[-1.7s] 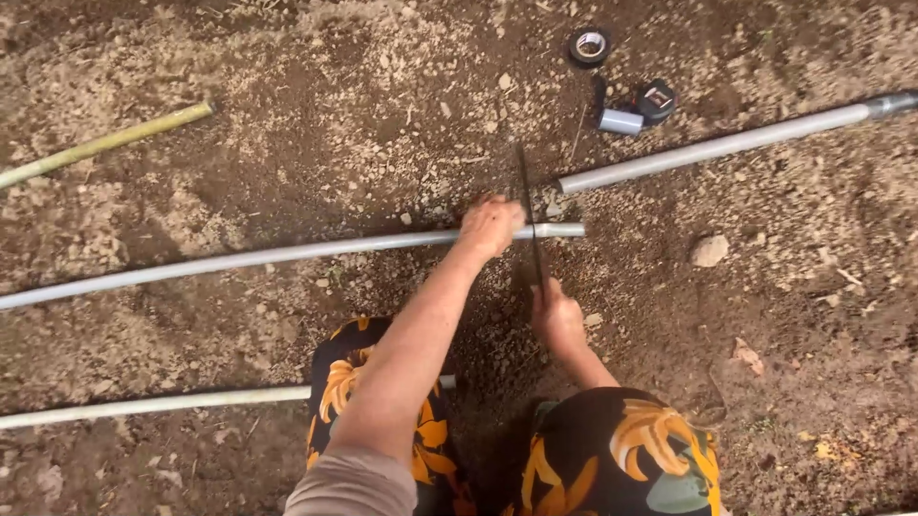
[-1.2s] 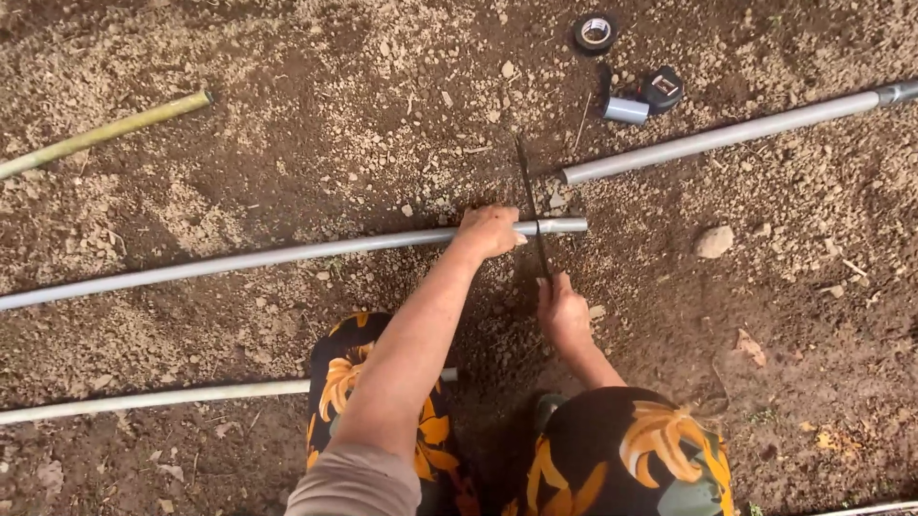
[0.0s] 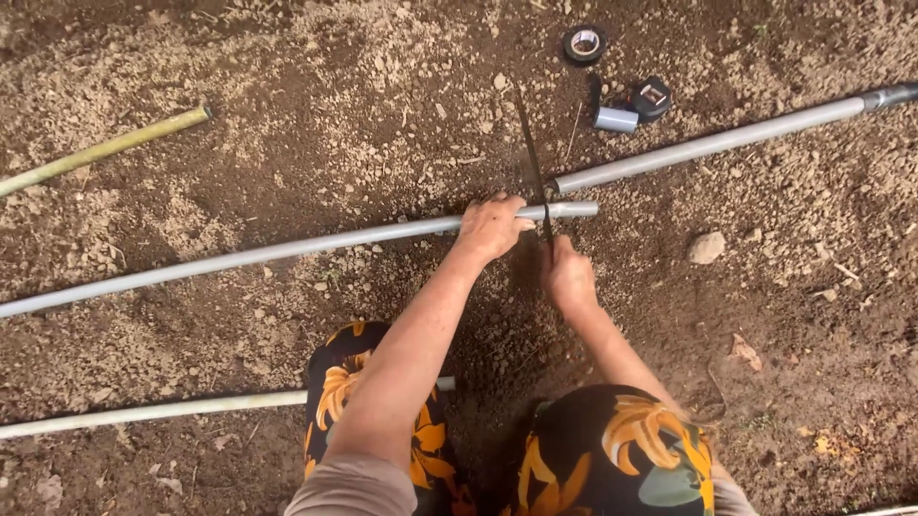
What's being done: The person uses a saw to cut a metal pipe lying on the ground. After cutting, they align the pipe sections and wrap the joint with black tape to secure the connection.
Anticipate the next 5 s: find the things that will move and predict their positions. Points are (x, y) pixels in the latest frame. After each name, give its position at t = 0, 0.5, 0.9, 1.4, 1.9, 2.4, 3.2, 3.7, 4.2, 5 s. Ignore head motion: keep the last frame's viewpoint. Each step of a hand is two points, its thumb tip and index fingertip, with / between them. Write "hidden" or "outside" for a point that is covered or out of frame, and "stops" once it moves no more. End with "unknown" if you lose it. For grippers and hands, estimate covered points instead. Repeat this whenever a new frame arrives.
hacksaw blade: (539, 175) (544, 170) (545, 166) (546, 217) (530, 225) (531, 221) (538, 173) (529, 168) (537, 167) (522, 213)
long thin gray pipe: (287, 249) (285, 246) (283, 242) (286, 235) (273, 222) (278, 225) (286, 240) (283, 230) (291, 234) (285, 227)
left hand: (524, 227)/(522, 220) (522, 218)/(523, 214) (525, 217)/(519, 210) (519, 205)/(514, 199) (503, 185)/(498, 182) (511, 192)/(504, 187) (522, 212)/(519, 201) (514, 199)/(511, 188) (521, 204)/(521, 195) (498, 196)/(495, 188)
right hand: (536, 251)/(547, 261) (542, 247)/(545, 258) (543, 242)/(549, 251) (551, 295)/(551, 303) (532, 299)/(538, 308) (530, 293)/(538, 301) (541, 247)/(551, 255) (530, 244)/(541, 254) (539, 236)/(545, 248) (523, 282)/(535, 292)

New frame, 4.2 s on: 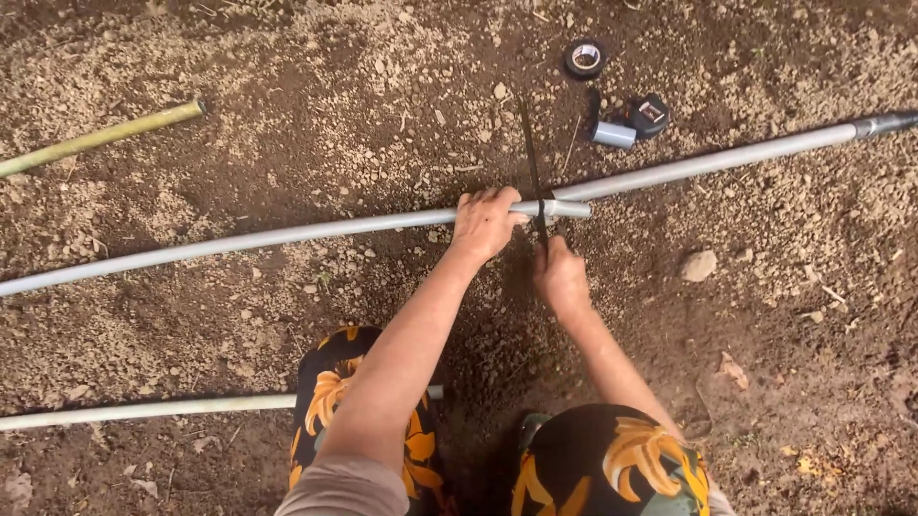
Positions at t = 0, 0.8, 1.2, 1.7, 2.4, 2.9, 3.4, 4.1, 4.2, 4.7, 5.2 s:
hacksaw blade: (535, 181) (518, 226) (522, 236) (523, 248) (652, 272) (659, 301) stops
long thin gray pipe: (281, 235) (276, 228) (275, 226) (272, 228) (248, 231) (226, 241) (257, 265) (273, 250) (275, 255) (269, 237) (299, 230)
short gray pipe offcut: hidden hidden hidden (540, 204) (514, 228) (531, 222) (531, 243) (702, 372) (685, 392) stops
left hand: (517, 217)/(517, 207) (495, 206)/(491, 198) (497, 206)/(496, 200) (495, 209)/(493, 197) (494, 209)/(495, 204) (500, 226)/(500, 207) (514, 240)/(522, 236) (494, 240)/(484, 243) (488, 247)/(483, 251) (485, 223)/(477, 207) (504, 223)/(493, 216)
right hand: (534, 249)/(539, 262) (515, 295)/(526, 305) (513, 314)/(525, 323) (517, 322)/(528, 331) (646, 301)/(670, 281) (521, 234)/(529, 223) (514, 250)/(523, 261) (716, 323)/(728, 313) (704, 284)/(711, 296) (600, 199)/(601, 164) (603, 215)/(605, 186)

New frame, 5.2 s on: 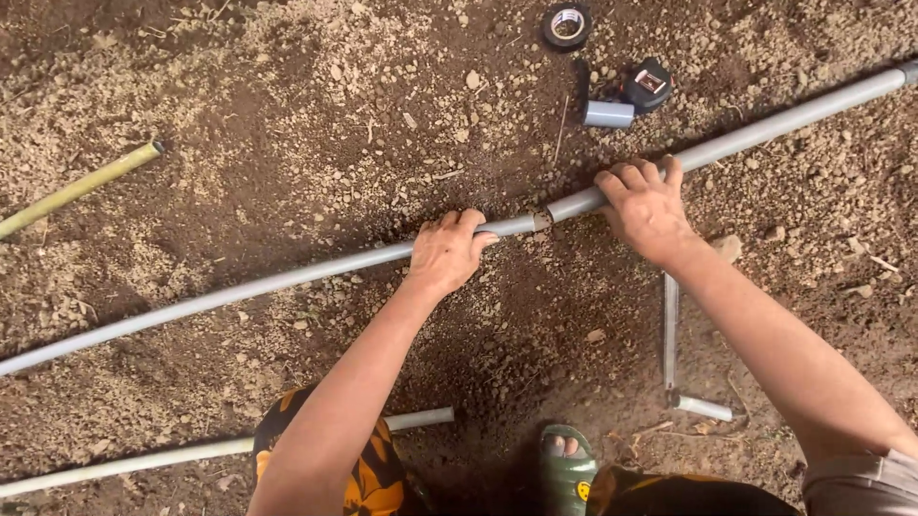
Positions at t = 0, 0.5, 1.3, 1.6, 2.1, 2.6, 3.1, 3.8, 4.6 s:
long thin gray pipe: (265, 284) (316, 306) (349, 291) (354, 288) (295, 296) (283, 322) (275, 319) (274, 319) (240, 335)
wider gray pipe with black hose: (732, 142) (735, 156) (755, 195) (742, 201) (737, 197) (731, 184) (725, 184) (717, 185) (707, 183)
left hand: (490, 241)/(478, 232) (515, 270)/(504, 265) (505, 269)/(494, 260) (498, 275)/(488, 243) (499, 259)/(496, 240) (496, 257)/(494, 254) (488, 256)/(483, 252) (497, 251)/(494, 249) (513, 245)/(505, 252)
right hand: (602, 213)/(601, 181) (604, 227)/(603, 196) (605, 273)/(596, 255) (595, 265)/(586, 250) (590, 255)/(577, 242) (589, 246)/(579, 217) (590, 238)/(583, 211) (592, 238)/(586, 207) (592, 224)/(585, 200)

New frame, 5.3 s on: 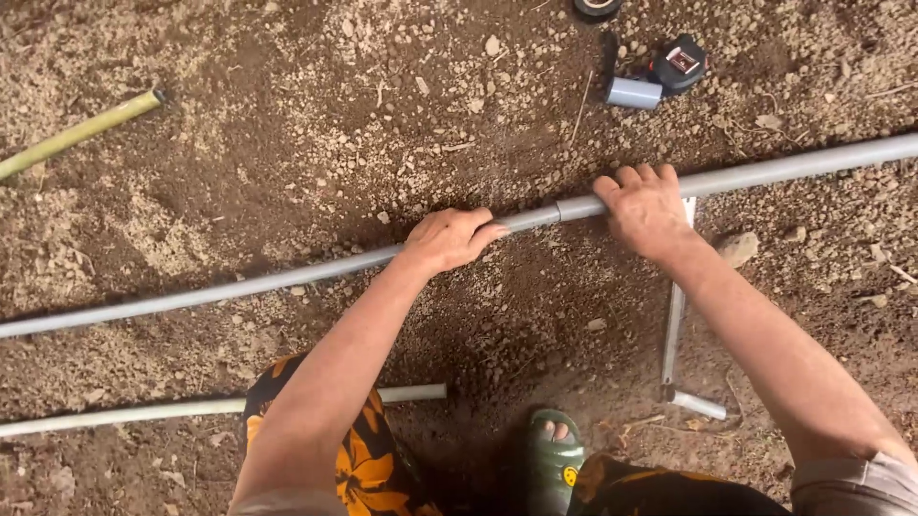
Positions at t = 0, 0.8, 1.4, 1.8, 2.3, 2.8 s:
long thin gray pipe: (280, 281) (286, 283) (287, 286) (268, 287) (269, 292) (306, 287)
wider gray pipe with black hose: (746, 175) (729, 170) (708, 180) (711, 179) (719, 177) (727, 184)
left hand: (498, 229)/(484, 240) (463, 259)/(451, 258) (489, 266)/(478, 245) (474, 263)/(465, 251) (520, 251)/(511, 216) (518, 251)/(511, 222)
right hand: (618, 217)/(614, 203) (563, 234)/(564, 205) (537, 246)/(536, 213) (535, 240)/(535, 213) (536, 243)/(536, 215) (550, 248)/(556, 213)

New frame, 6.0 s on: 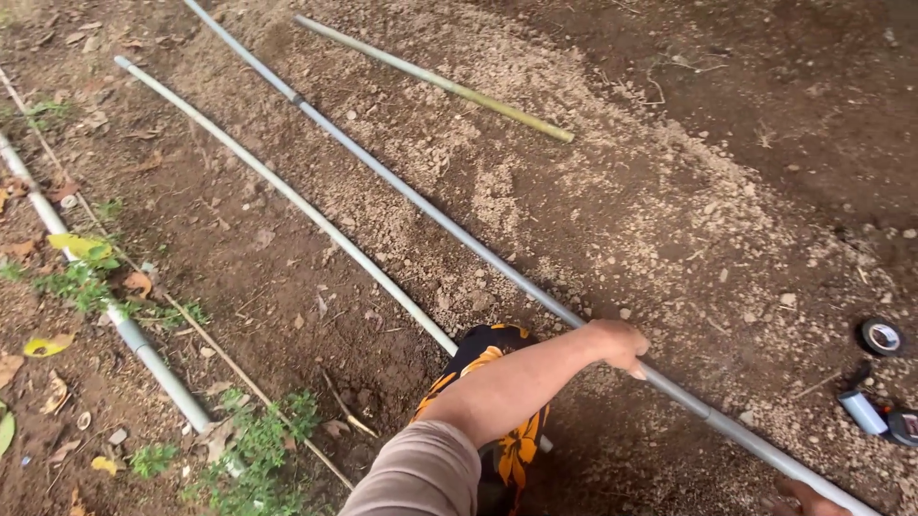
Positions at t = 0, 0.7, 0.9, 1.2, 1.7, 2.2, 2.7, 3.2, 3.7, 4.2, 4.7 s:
long thin gray pipe: (423, 205) (425, 206) (425, 206) (422, 206) (423, 206) (424, 207) (433, 207) (532, 270) (537, 277) (542, 283) (526, 281)
wider gray pipe with black hose: (818, 484) (840, 500) (837, 496) (821, 481) (812, 476) (810, 479) outside outside outside outside outside
left hand: (640, 380)/(628, 366) (640, 389)/(633, 376) (641, 390)/(632, 377) (640, 392)/(631, 381) (642, 395)/(630, 381) (641, 394)/(634, 380) (641, 396)/(635, 373) (654, 404)/(650, 376) (649, 408)/(652, 388) (633, 400)/(636, 379) (630, 383)/(643, 364)
right hand: (764, 500)/(776, 489) (766, 495)/(779, 489) (769, 494)/(781, 491) (768, 491)/(781, 490) (768, 489)/(784, 489) (770, 489)/(785, 487) (775, 499)/(788, 502) (778, 507)/(781, 497) outside outside/(804, 508) (750, 467)/(772, 444)

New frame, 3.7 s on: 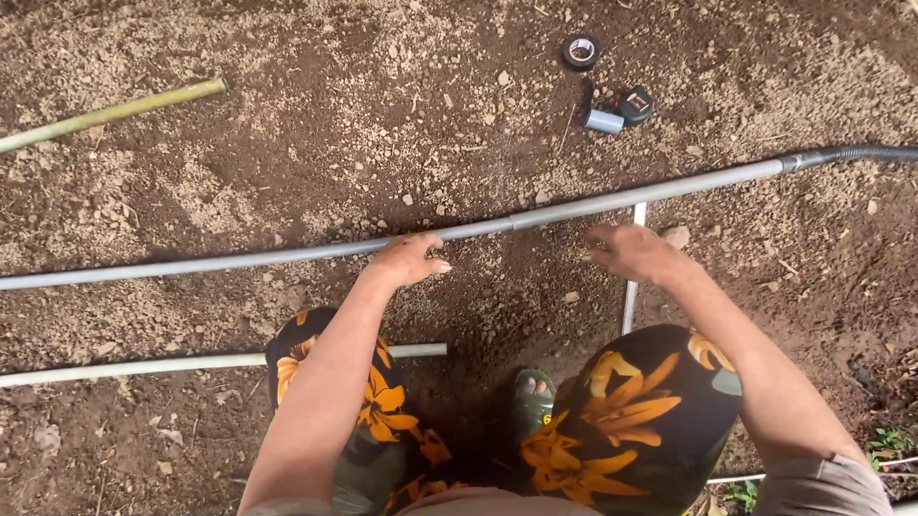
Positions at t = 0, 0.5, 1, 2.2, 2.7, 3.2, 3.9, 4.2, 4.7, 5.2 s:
long thin gray pipe: (258, 259) (269, 260) (281, 259) (316, 234) (226, 199) (209, 200) (172, 217) (159, 221) (203, 165) (230, 149)
wider gray pipe with black hose: (654, 192) (654, 192) (662, 191) (663, 165) (614, 172) (601, 181) (597, 184) (598, 187) (590, 169) (590, 169)
left hand: (445, 271)/(442, 250) (434, 275)/(429, 254) (448, 251)/(446, 227) (351, 237)/(353, 221) (336, 219)/(347, 192) (341, 213)/(349, 197) (308, 191)/(297, 202) (304, 201)/(287, 219) (305, 154)/(290, 167) (305, 146)/(291, 159)
right hand: (590, 262)/(587, 251) (601, 250)/(604, 229) (562, 231)/(561, 203) (552, 204)/(546, 185) (553, 193)/(551, 166) (548, 195)/(550, 172) (551, 203)/(551, 178) (551, 203)/(550, 179) (555, 179)/(559, 156) (553, 178)/(559, 155)

